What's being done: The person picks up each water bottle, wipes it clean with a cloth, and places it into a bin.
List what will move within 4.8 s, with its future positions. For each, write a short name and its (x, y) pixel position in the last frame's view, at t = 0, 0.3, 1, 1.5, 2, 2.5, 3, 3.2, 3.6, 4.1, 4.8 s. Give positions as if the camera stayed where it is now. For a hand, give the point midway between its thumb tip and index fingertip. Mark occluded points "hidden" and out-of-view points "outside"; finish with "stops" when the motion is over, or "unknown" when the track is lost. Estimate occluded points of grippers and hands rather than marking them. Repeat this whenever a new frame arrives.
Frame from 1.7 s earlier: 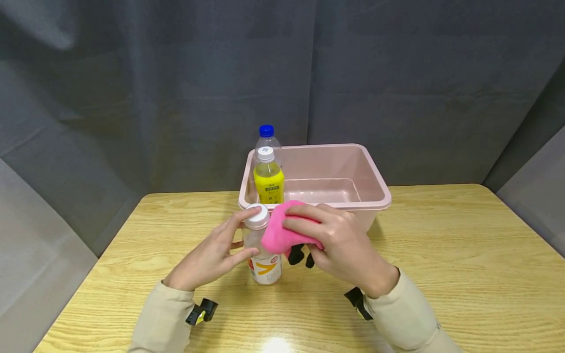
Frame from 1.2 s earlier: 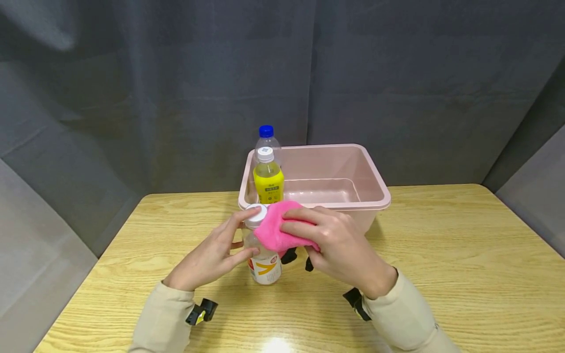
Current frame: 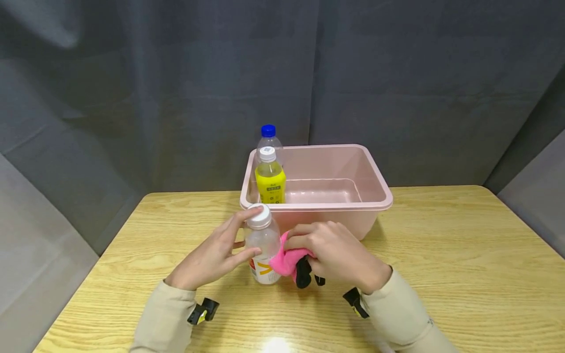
pink cloth with black trim: (290, 259) (289, 229) (288, 239) (285, 282) (289, 260) (285, 223) (284, 227) (285, 233) (287, 276) (289, 274) (285, 222)
right hand: (305, 248) (309, 227) (309, 239) (306, 272) (303, 249) (303, 221) (303, 228) (305, 236) (306, 270) (301, 261) (306, 221)

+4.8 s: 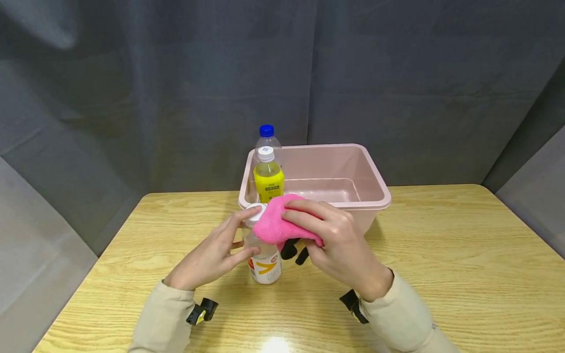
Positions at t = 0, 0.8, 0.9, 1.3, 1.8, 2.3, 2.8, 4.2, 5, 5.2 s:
pink cloth with black trim: (283, 222) (285, 237) (286, 251) (284, 284) (286, 255) (284, 224) (289, 222) (361, 290) stops
right hand: (304, 221) (304, 241) (307, 253) (305, 273) (301, 243) (304, 222) (308, 222) (353, 263) (380, 195) (381, 194)

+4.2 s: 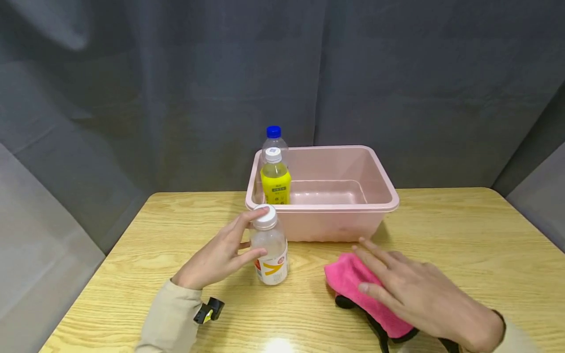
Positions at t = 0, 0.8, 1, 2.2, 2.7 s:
clear bottle with white and orange label: (269, 248) (270, 248) (269, 249) (278, 247) (295, 242)
left hand: (276, 230) (274, 231) (275, 230) (256, 254) (265, 256)
right hand: (360, 266) (388, 197) stops

